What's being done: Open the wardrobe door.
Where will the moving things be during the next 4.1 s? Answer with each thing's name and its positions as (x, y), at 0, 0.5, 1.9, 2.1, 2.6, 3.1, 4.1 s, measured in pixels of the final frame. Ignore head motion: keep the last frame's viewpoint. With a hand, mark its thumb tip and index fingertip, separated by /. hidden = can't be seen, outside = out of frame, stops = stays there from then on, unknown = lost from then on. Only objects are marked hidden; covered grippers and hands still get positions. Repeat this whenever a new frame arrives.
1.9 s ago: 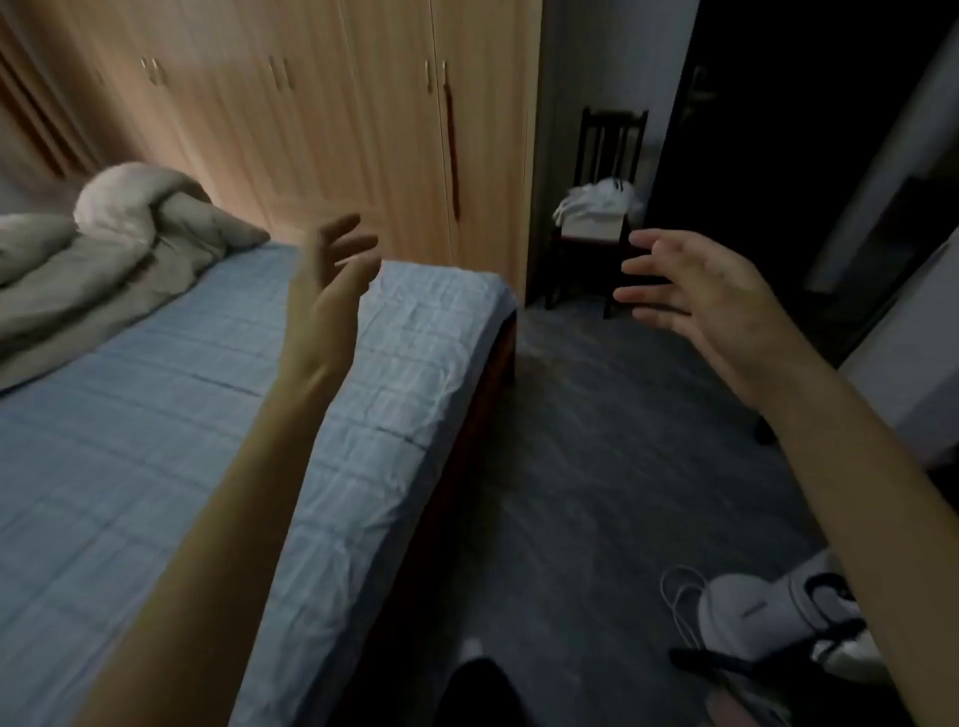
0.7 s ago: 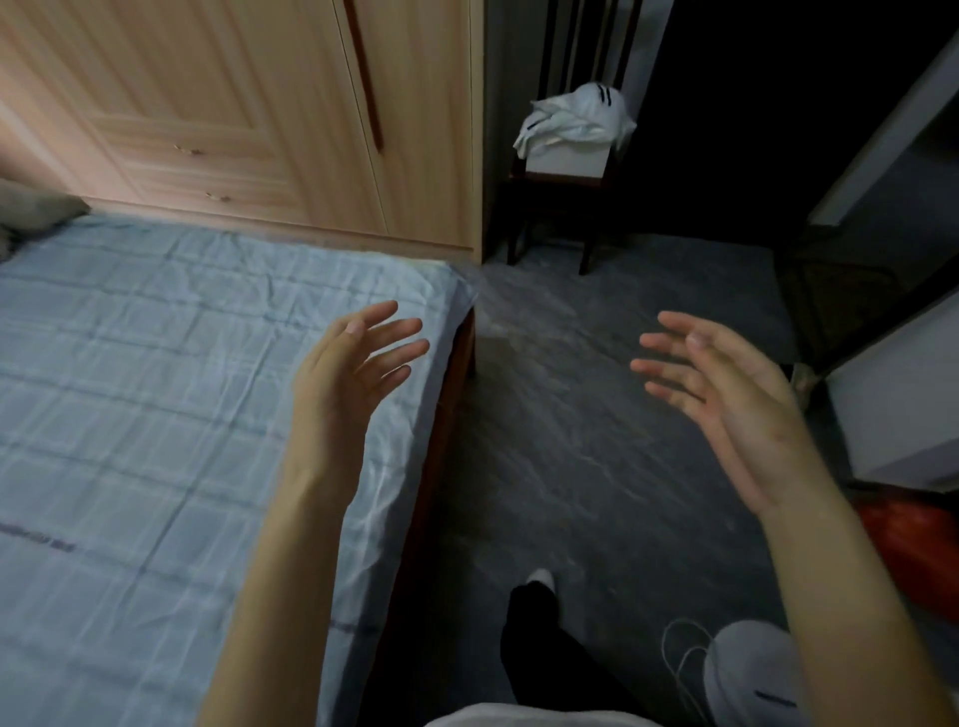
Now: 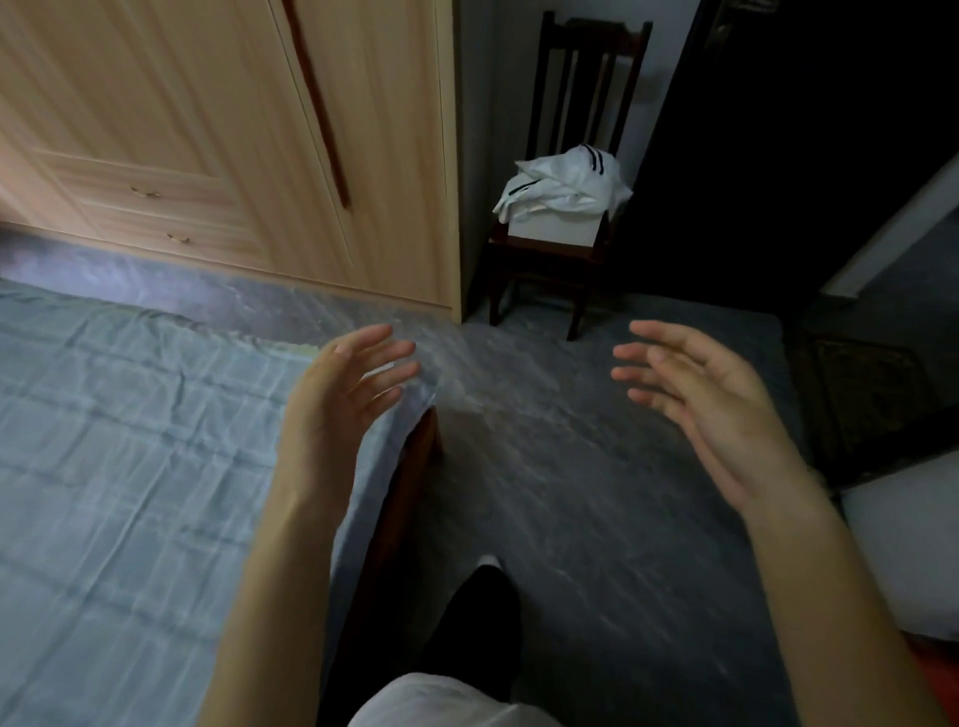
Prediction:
light wooden wardrobe door with red tassel: (378, 105) (378, 105) (378, 105) (378, 105) (378, 105) (378, 105) outside
left hand: (347, 343)/(396, 330) (409, 142)/(431, 141) (304, 57)/(313, 44) (279, 37)/(281, 37) (217, 1)/outside outside outside
right hand: (646, 346)/(630, 322) (628, 161)/(616, 141) (402, 19)/(391, 7) (365, 16)/(354, 5) outside outside outside

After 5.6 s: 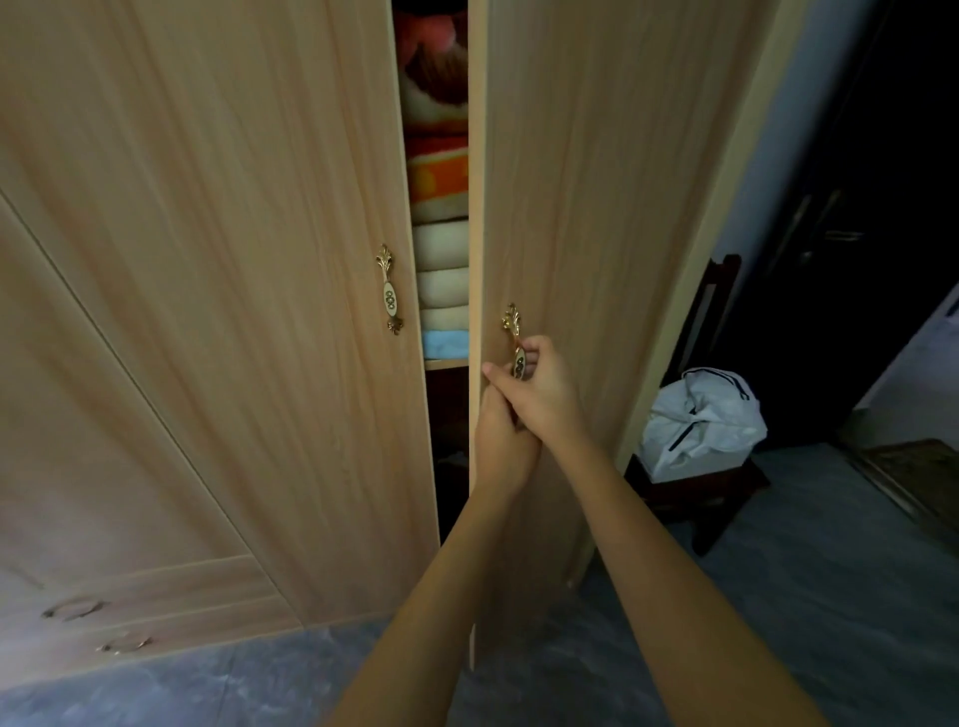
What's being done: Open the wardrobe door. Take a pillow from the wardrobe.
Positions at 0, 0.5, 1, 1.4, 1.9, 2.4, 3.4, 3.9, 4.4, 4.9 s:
light wooden wardrobe door with red tassel: (592, 285) (636, 305) (707, 326) (777, 343) (840, 314) (851, 308) outside stops
right hand: (482, 364)/(514, 342) (545, 409)/(604, 373) (667, 438)/(716, 406) (813, 460)/(819, 434) (947, 449)/(937, 422) outside (668, 82)/(691, 38) outside outside outside

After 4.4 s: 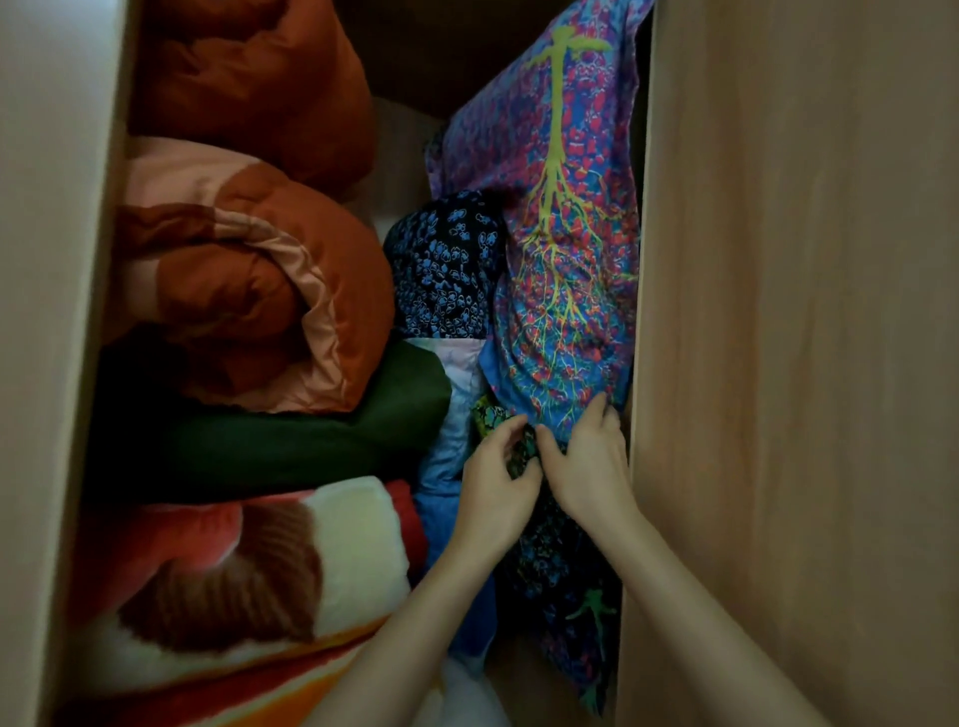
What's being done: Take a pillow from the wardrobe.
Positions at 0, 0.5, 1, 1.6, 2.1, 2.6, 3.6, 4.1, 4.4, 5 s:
multicolored tree-print pillow: (562, 367) (526, 360) (516, 357) (526, 360) (527, 371) (574, 398) (796, 646) hidden hidden hidden
left hand: (534, 460)/(528, 412) (532, 456)/(516, 386) (546, 446)/(518, 369) (565, 458)/(528, 371) (597, 473)/(557, 378) (671, 520)/(618, 398) outside/(814, 518) unknown
right hand: (539, 421)/(604, 383) (538, 411)/(566, 371) (563, 399)/(556, 367) (580, 403)/(573, 378) (614, 412)/(606, 393) (686, 437)/(689, 414) outside unknown

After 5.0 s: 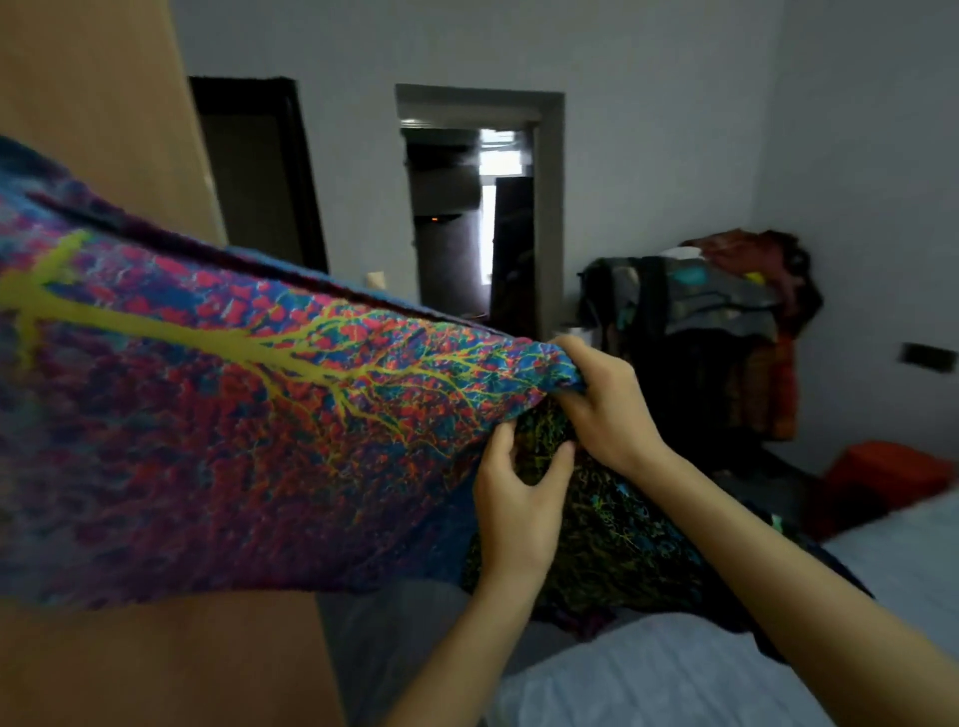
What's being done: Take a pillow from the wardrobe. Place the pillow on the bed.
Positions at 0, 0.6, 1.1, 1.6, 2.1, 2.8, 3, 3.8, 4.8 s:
multicolored tree-print pillow: (435, 480) (766, 531) (816, 604) (769, 601) (751, 577) (694, 469) (667, 449) (642, 419) (745, 385)
left hand: (570, 440)/(534, 397) (760, 493)/(754, 457) (781, 559)/(773, 487) (737, 539)/(751, 535) (733, 527)/(744, 522) (700, 434)/(707, 427) (679, 417)/(688, 410) (659, 395)/(662, 390) (756, 365)/(763, 361)
right hand: (546, 381)/(536, 366) (747, 440)/(708, 419) (820, 510)/(794, 502) (805, 562)/(810, 502) (837, 541)/(823, 530) (762, 457)/(761, 443) (730, 442)/(731, 425) (691, 404)/(695, 391) (793, 370)/(798, 359)

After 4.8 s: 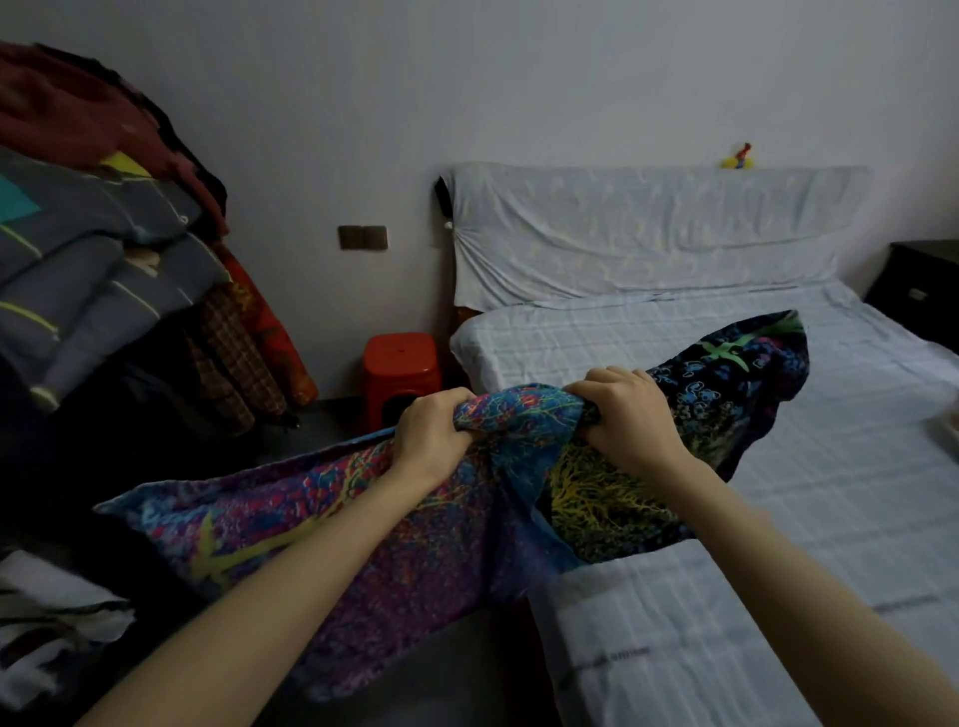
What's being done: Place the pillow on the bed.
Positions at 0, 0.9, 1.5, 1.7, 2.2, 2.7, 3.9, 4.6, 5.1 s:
multicolored tree-print pillow: (509, 495) (477, 268) (531, 220) (551, 206) (604, 200) (638, 256) (623, 325) (629, 334) (630, 324)
left hand: (477, 427)/(483, 410) (467, 241)/(477, 227) (524, 198)/(532, 188) (546, 188)/(555, 180) (597, 199)/(607, 191) (648, 251)/(658, 243) (671, 334)/(675, 331) (610, 303)/(598, 309) (615, 286)/(612, 293)
right hand: (582, 415)/(564, 383) (533, 240)/(525, 221) (576, 203)/(572, 189) (596, 193)/(593, 183) (641, 198)/(640, 192) (679, 260)/(680, 252) (686, 349)/(694, 343) (671, 332)/(699, 345) (690, 330)/(687, 333)

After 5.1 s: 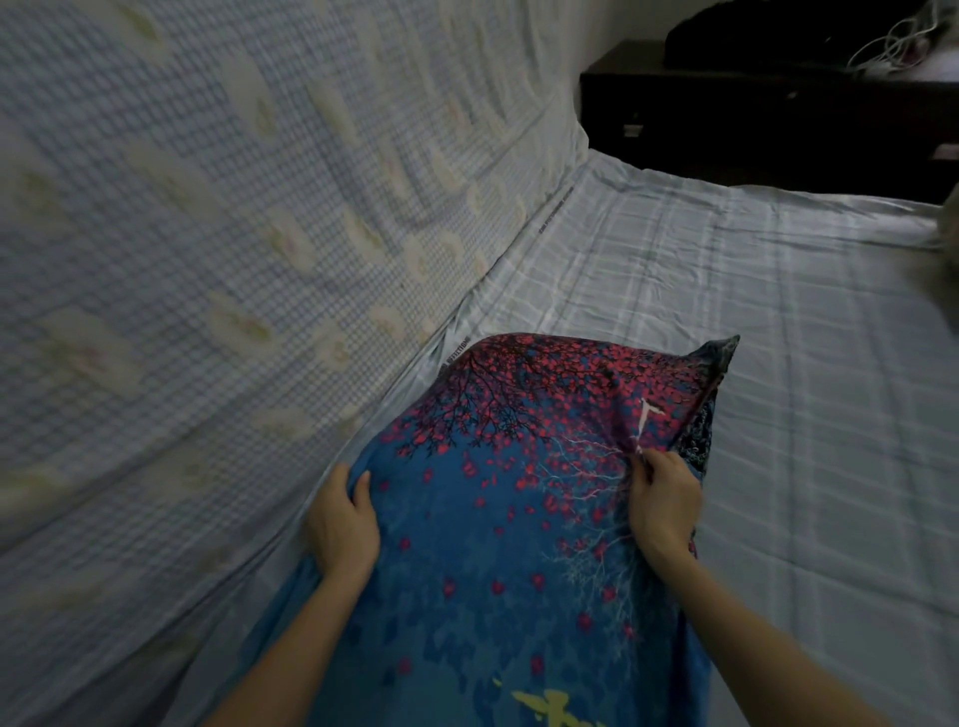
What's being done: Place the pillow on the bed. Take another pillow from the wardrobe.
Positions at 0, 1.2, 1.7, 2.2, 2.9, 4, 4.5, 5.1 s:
multicolored tree-print pillow: (502, 570) (463, 533) (461, 563) (461, 563) (461, 563) hidden hidden hidden
left hand: (360, 467)/(364, 487) (341, 537)/(297, 503) (290, 506)/(272, 421) unknown
right hand: (641, 458)/(634, 466) (586, 486)/(613, 456) (527, 495)/(538, 429) unknown

